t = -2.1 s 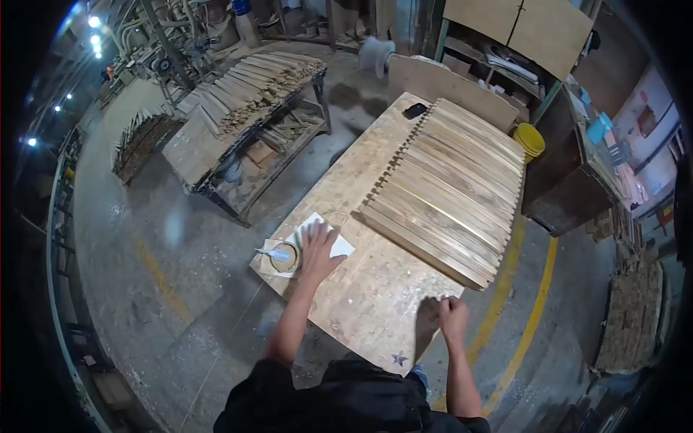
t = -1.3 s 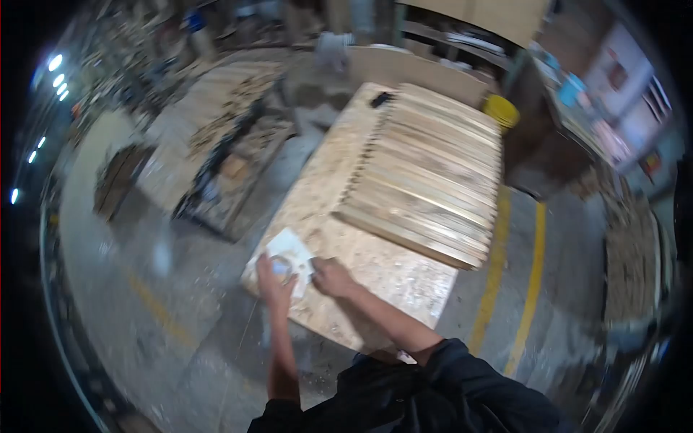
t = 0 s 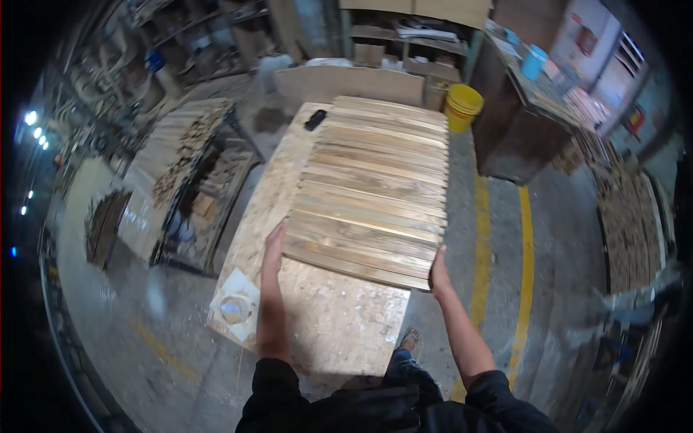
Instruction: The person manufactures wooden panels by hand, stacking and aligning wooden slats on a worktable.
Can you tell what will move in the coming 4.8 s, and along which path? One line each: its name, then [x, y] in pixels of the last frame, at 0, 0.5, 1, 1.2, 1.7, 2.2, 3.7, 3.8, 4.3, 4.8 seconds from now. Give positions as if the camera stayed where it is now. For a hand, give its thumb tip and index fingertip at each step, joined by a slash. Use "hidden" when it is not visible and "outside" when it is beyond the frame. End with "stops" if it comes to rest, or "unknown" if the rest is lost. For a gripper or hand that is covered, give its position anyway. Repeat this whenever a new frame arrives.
bundle of wooden slats: [360, 258] [359, 259] [387, 291] [394, 295] [398, 296] [388, 367] [104, 317] [97, 306] [82, 249] [84, 208]
left hand: [281, 226]/[284, 221] [286, 225]/[289, 222] [312, 262]/[313, 256] [316, 266]/[317, 260] [321, 252]/[323, 262] [291, 375]/[293, 365] [100, 345]/[109, 349] [89, 330]/[97, 334] [73, 265]/[79, 269] [76, 215]/[80, 220]
right hand: [443, 247]/[423, 253] [441, 248]/[429, 260] [472, 280]/[458, 292] [476, 283]/[463, 294] [478, 283]/[465, 292] [467, 309]/[460, 313] [104, 274]/[111, 278] [103, 265]/[110, 272] [92, 220]/[94, 228] [93, 188]/[99, 193]

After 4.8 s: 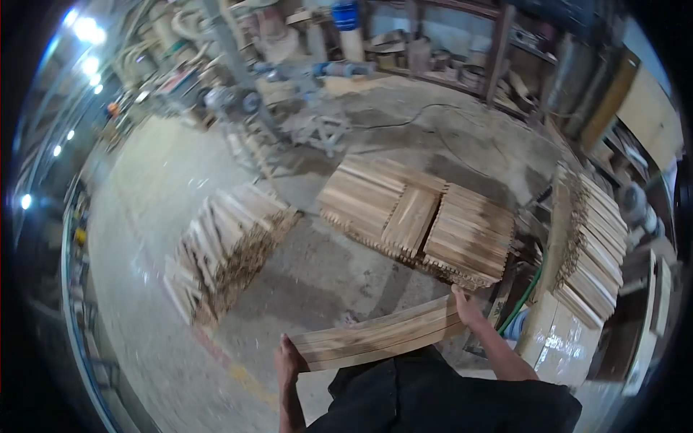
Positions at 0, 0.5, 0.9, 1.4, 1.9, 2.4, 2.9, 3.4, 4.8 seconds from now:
bundle of wooden slats: [377, 338] [365, 209] [386, 189] [392, 188] [393, 188] stops
left hand: [285, 336]/[299, 346] [307, 175]/[302, 187] [351, 162]/[346, 171] [360, 166]/[359, 174] [362, 164]/[358, 173] [361, 164]/[357, 170] [360, 165]/[358, 171] [367, 160]/[361, 162] [361, 168]/[357, 177]
right hand: [456, 288]/[462, 297] [432, 198]/[428, 213] [436, 187]/[436, 197] [435, 184]/[437, 197] [436, 190]/[433, 200] [429, 203]/[427, 208] [433, 198]/[435, 204] [434, 191]/[441, 198] [437, 187]/[439, 192]

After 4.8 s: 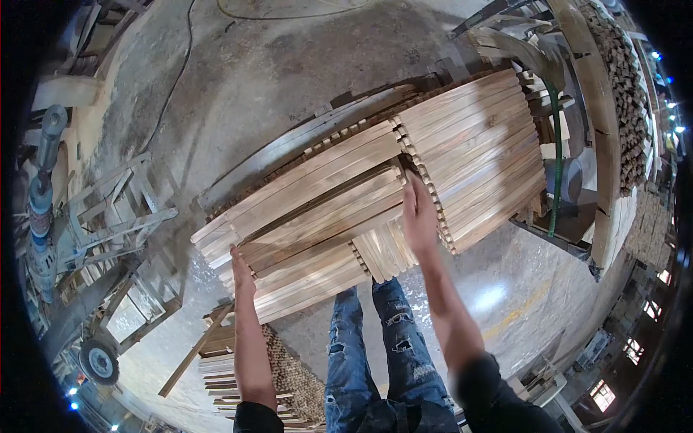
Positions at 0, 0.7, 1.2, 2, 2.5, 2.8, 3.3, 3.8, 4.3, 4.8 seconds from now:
left hand: [230, 246]/[241, 250] [230, 244]/[241, 248] [233, 244]/[240, 245] [325, 154]/[318, 136] [323, 151]/[316, 131] [217, 247]/[220, 235] [236, 257]/[242, 245] [237, 250]/[241, 240] [235, 248]/[238, 242] [234, 248]/[243, 239]
right hand: [413, 188]/[414, 179] [397, 223]/[410, 204] [396, 224]/[409, 207] [360, 208]/[354, 212] [357, 223]/[357, 219] [409, 215]/[422, 199] [400, 207]/[411, 197] [400, 203]/[409, 192] [400, 204]/[408, 199] [398, 204]/[408, 200]

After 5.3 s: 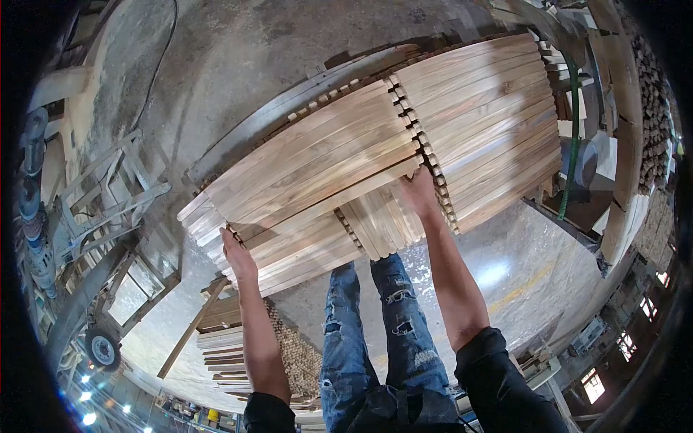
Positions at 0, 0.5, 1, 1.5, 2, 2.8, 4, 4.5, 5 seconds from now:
bundle of wooden slats: [325, 196] [325, 197] [324, 199] [304, 196] [295, 201] [308, 203] [425, 340] hidden hidden
left hand: [221, 230]/[235, 220] [228, 237]/[232, 229] [228, 239]/[234, 229] [224, 241]/[236, 229] [221, 238]/[239, 226] [300, 145]/[281, 133] [460, 349]/[448, 342] [597, 306]/[594, 297] [653, 268]/[653, 261]
right hand: [395, 175]/[406, 168] [398, 167]/[399, 159] [401, 163]/[401, 158] [415, 162]/[397, 156] [336, 186]/[326, 181] [320, 191]/[320, 192] [518, 371]/[515, 364] [593, 320]/[591, 316] [594, 291]/[589, 292]

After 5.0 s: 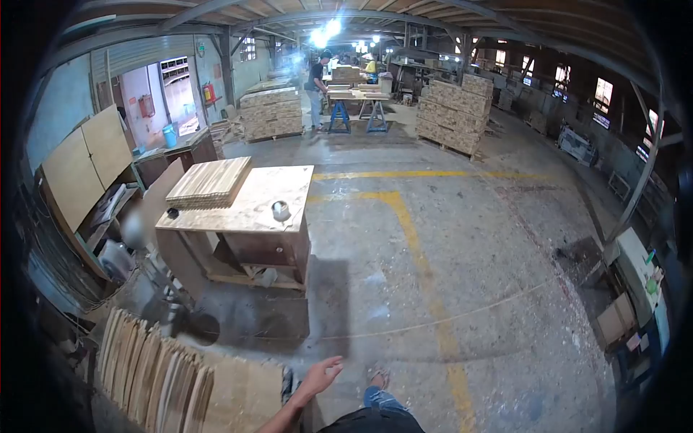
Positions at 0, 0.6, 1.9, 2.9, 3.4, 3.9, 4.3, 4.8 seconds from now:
bundle of wooden slats: [227, 182] [227, 182] [227, 182] [235, 180] [237, 179] [240, 181] [253, 168] [255, 173]
left hand: [341, 368]/[339, 358] [349, 227]/[347, 226] [283, 145]/[279, 147] [283, 149]/[280, 153] [249, 156]/[236, 151] [249, 161]/[237, 157] [263, 151]/[250, 148] [249, 158]/[242, 167]
right hand: [434, 404]/[439, 404] [386, 212]/[388, 217] [274, 150]/[278, 158] [241, 150]/[247, 161] [242, 157]/[247, 167] [243, 156]/[249, 166] [257, 146]/[262, 156] [257, 146]/[261, 155]

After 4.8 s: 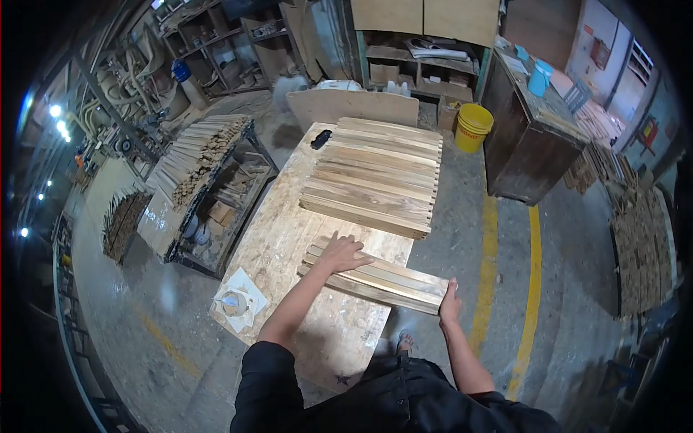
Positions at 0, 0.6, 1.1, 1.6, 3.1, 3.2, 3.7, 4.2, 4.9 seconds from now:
bundle of wooden slats: [375, 277] [372, 277] [371, 279] [374, 276] [396, 308] [386, 326] [261, 427] [185, 424] [119, 331]
left hand: [372, 263]/[361, 246] [352, 285]/[383, 255] [333, 250]/[319, 225] [313, 232]/[310, 243] [328, 276]/[328, 282] [315, 307]/[317, 308] outside/[261, 428] outside [129, 368]/[137, 366]
right hand: [454, 281]/[443, 290] [455, 275]/[445, 282] [458, 274]/[438, 278] [456, 274]/[434, 280] [473, 291]/[456, 299] [470, 297]/[454, 306] [346, 347]/[345, 352] [228, 366]/[234, 371] [146, 292]/[152, 299]

